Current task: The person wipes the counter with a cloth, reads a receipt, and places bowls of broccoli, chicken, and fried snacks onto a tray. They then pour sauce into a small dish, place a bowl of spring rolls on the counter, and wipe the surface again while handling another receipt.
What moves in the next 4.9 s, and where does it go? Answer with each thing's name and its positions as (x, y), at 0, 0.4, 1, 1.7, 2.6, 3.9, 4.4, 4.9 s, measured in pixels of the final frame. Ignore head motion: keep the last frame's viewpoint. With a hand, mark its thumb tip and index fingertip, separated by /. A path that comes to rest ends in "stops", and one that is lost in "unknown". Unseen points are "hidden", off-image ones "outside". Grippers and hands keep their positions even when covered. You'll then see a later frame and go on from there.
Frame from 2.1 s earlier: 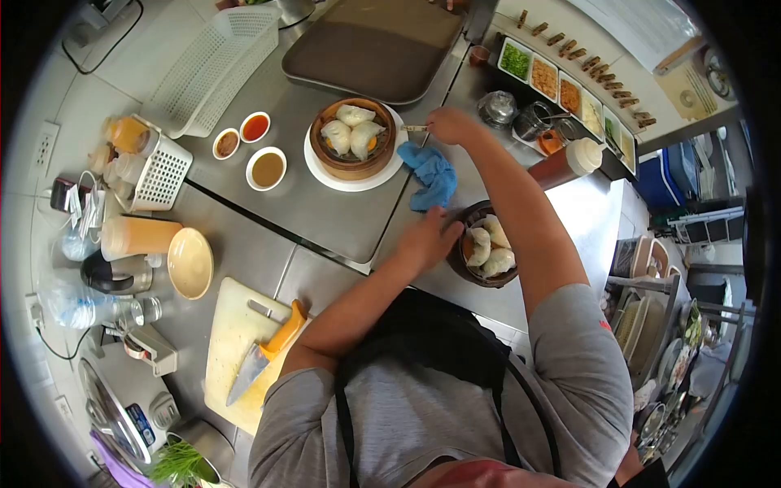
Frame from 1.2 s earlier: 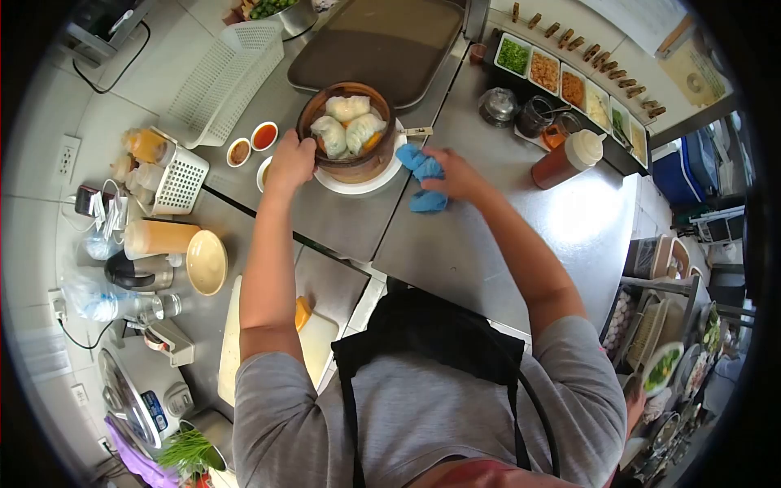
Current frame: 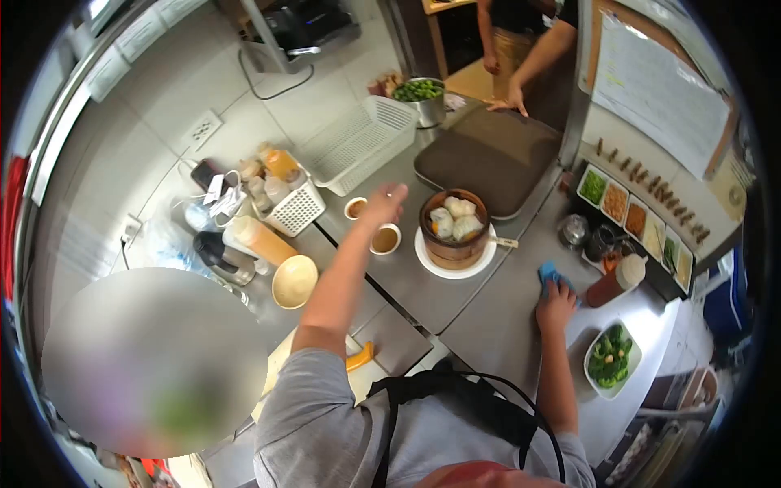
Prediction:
blue cloth: (550, 276) (549, 289) (550, 287) (553, 297) (555, 308) (572, 311) (548, 291) (546, 291)
white paper receipt: hidden hidden hidden (524, 263) (505, 294) (518, 304) (413, 80) hidden
left hand: (404, 187)/(396, 189) (276, 13)/(269, 12) outside (508, 280)/(517, 273) (492, 316)/(497, 302) (498, 311)/(509, 303) (389, 101)/(400, 87) outside
right hand: (549, 298)/(552, 281) (547, 313)/(551, 295) (549, 311)/(552, 295) (549, 316)/(554, 299) (524, 321)/(518, 314) (549, 312)/(557, 302) (546, 308)/(551, 295) (546, 309)/(553, 296)

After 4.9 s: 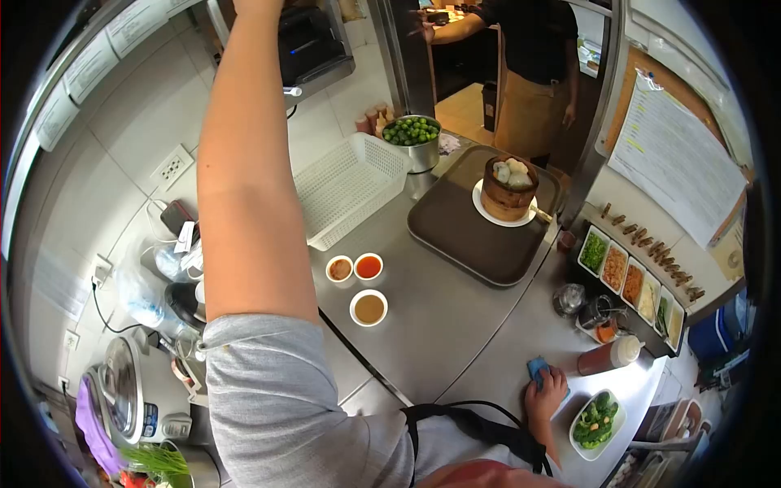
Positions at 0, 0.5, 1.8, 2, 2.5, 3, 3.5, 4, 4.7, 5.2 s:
blue cloth: (538, 370) (537, 363) (505, 437) (590, 474) (631, 415) (598, 429) (556, 444) (503, 455) (640, 460) (624, 374)
squeeze bottle of red sauce: (610, 356) (610, 356) (610, 356) (610, 356) (616, 347) (474, 344) (207, 346) (218, 338) stops
left hand: outside outside (544, 394)/(555, 381) (559, 422)/(563, 403) (624, 376)/(624, 336) (490, 377)/(459, 339) (214, 339)/(191, 337) (206, 325)/(182, 337) (533, 373)/(534, 362) (584, 400)/(583, 397)
right hand: (537, 385)/(545, 372) (541, 379)/(544, 368) (498, 462)/(505, 449) (580, 487)/(588, 480) (626, 427)/(631, 415) (616, 422)/(621, 410) (604, 441)/(615, 433) (502, 470)/(513, 451) (639, 464)/(645, 459) (630, 365)/(630, 357)

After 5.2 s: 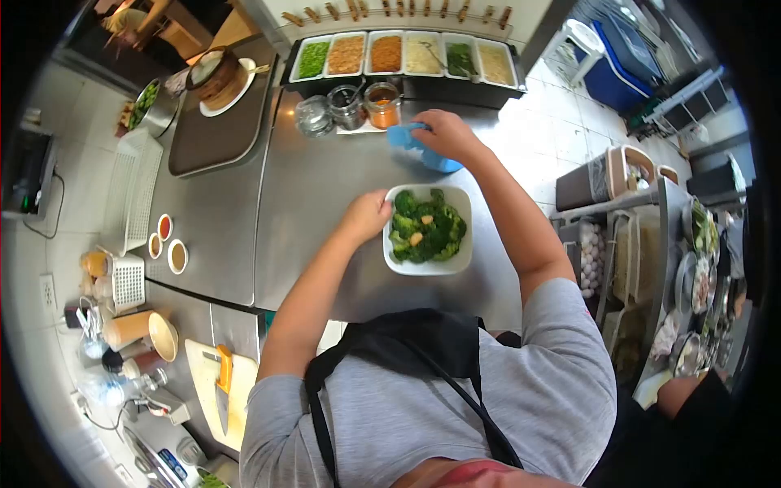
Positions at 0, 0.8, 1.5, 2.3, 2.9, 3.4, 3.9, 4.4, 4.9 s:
blue cloth: (421, 146) (366, 187) (323, 222) (463, 153) (451, 150) (429, 198) (513, 221) (347, 290) (294, 285)
white bowl of broccoli: (427, 228) (311, 258) (270, 247) (273, 242) (319, 216) stops
left hand: (387, 204)/(391, 200) (275, 258)/(277, 254) (244, 252)/(252, 252) (252, 241)/(259, 244) (302, 222)/(307, 221) (311, 227)/(319, 231) (304, 241)/(317, 248) (345, 290)/(358, 276) (283, 292)/(288, 295)
right hand: (416, 133)/(415, 124) (499, 145)/(497, 146) (331, 249)/(317, 230) (464, 149)/(475, 128) (443, 172)/(459, 145) (428, 227)/(441, 195) (507, 235)/(519, 231) (346, 315)/(342, 295) (305, 298)/(307, 278)

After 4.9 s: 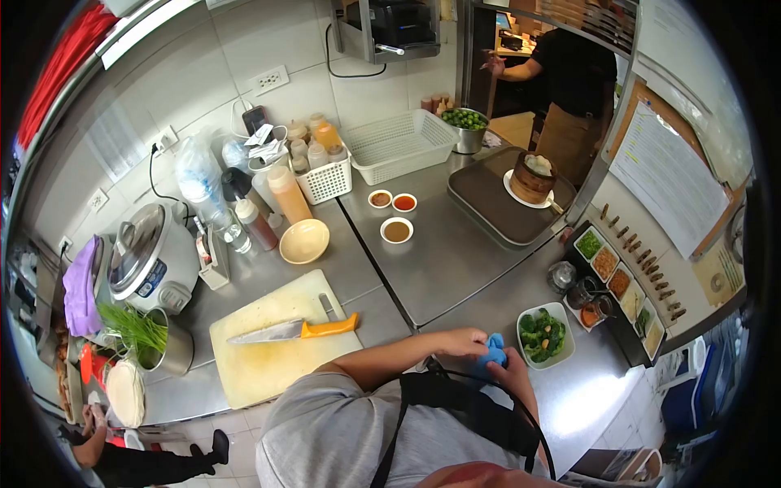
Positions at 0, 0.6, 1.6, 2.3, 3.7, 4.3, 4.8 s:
blue cloth: (493, 353) (476, 365) (520, 371) (493, 359) (498, 352) (502, 351) (510, 313)
white bowl of glazed chicken: hidden (286, 312) (386, 272) (405, 276) (485, 305) (483, 304) (489, 308)
left hand: (487, 349)/(483, 353) (495, 347)/(492, 349) (392, 287)/(393, 290) (396, 298)/(399, 295) (456, 320)/(458, 321) (457, 334)/(459, 333) (460, 281)/(460, 292)
right hand: (488, 366)/(498, 357) (491, 363)/(496, 337) (554, 361)/(533, 347) (529, 345)/(514, 335) (507, 322)/(508, 313) (517, 326)/(515, 317) (488, 280)/(491, 282)

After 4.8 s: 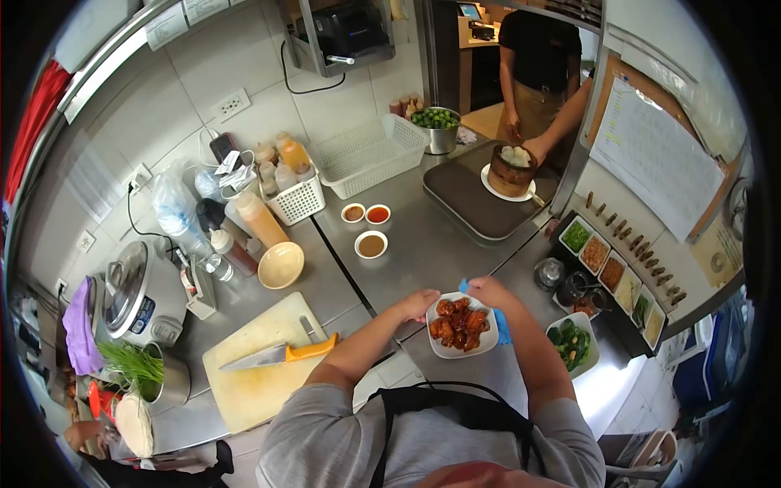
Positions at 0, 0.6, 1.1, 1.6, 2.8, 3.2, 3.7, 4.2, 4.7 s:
blue cloth: (495, 320) (512, 334) (481, 298) (475, 339) (510, 292) (441, 358) (498, 333) (467, 342) (496, 325)
white bowl of glazed chicken: (461, 326) (470, 336) (480, 340) (467, 287) (481, 333) (482, 312) (463, 302) (482, 287) (478, 280)
left hand: (438, 292)/(441, 302) (444, 304)/(443, 318) (463, 307)/(463, 318) (435, 290)/(433, 291) (441, 323)/(444, 323) (442, 306)/(446, 305) (425, 300)/(423, 300) (448, 284)/(449, 284) (446, 273)/(446, 274)
right hand: (468, 288)/(473, 289) (492, 304)/(493, 302) (503, 289)/(477, 299) (532, 312)/(497, 294) (556, 290)/(509, 279) (507, 304)/(470, 295) (554, 303)/(508, 290) (529, 289)/(488, 283) (527, 283)/(527, 283)

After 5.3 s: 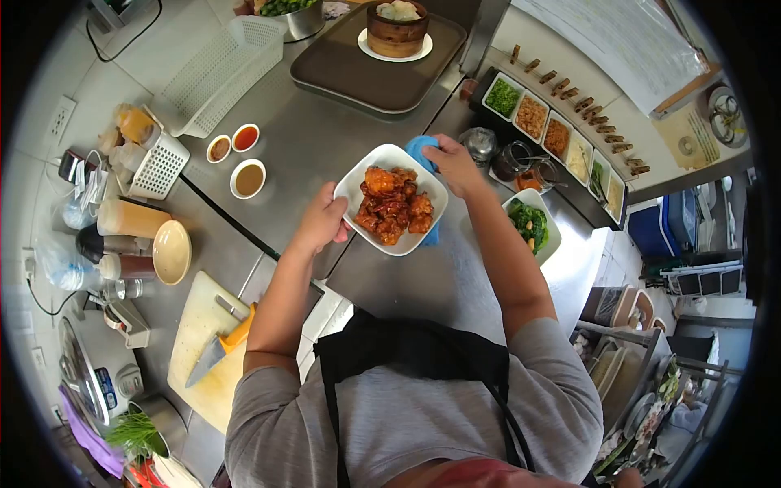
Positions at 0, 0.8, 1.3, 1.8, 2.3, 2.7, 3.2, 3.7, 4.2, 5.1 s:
blue cloth: (423, 156) (437, 214) (427, 222) (427, 222) (427, 222) (427, 222) (427, 222) (431, 209) (415, 222) (415, 222)
white bowl of glazed chicken: (390, 200) (378, 198) (375, 175) (379, 169) (377, 170) (375, 171) (344, 102) (333, 57) (326, 55) (326, 55)
left hand: (346, 199)/(348, 197) (335, 202)/(337, 199) (340, 194)/(340, 193) (346, 189)/(346, 193) (344, 187)/(346, 192) (345, 189)/(348, 191) (322, 133)/(323, 128) (327, 71)/(325, 78) unknown
right hand: (422, 150)/(420, 148) (440, 184)/(428, 175) (521, 154)/(518, 149) (553, 136)/(553, 126) (527, 105)/(521, 102) (398, 134)/(386, 125) (408, 184)/(409, 170) (406, 215)/(405, 214) (628, 253)/(625, 251) (401, 173)/(387, 154)

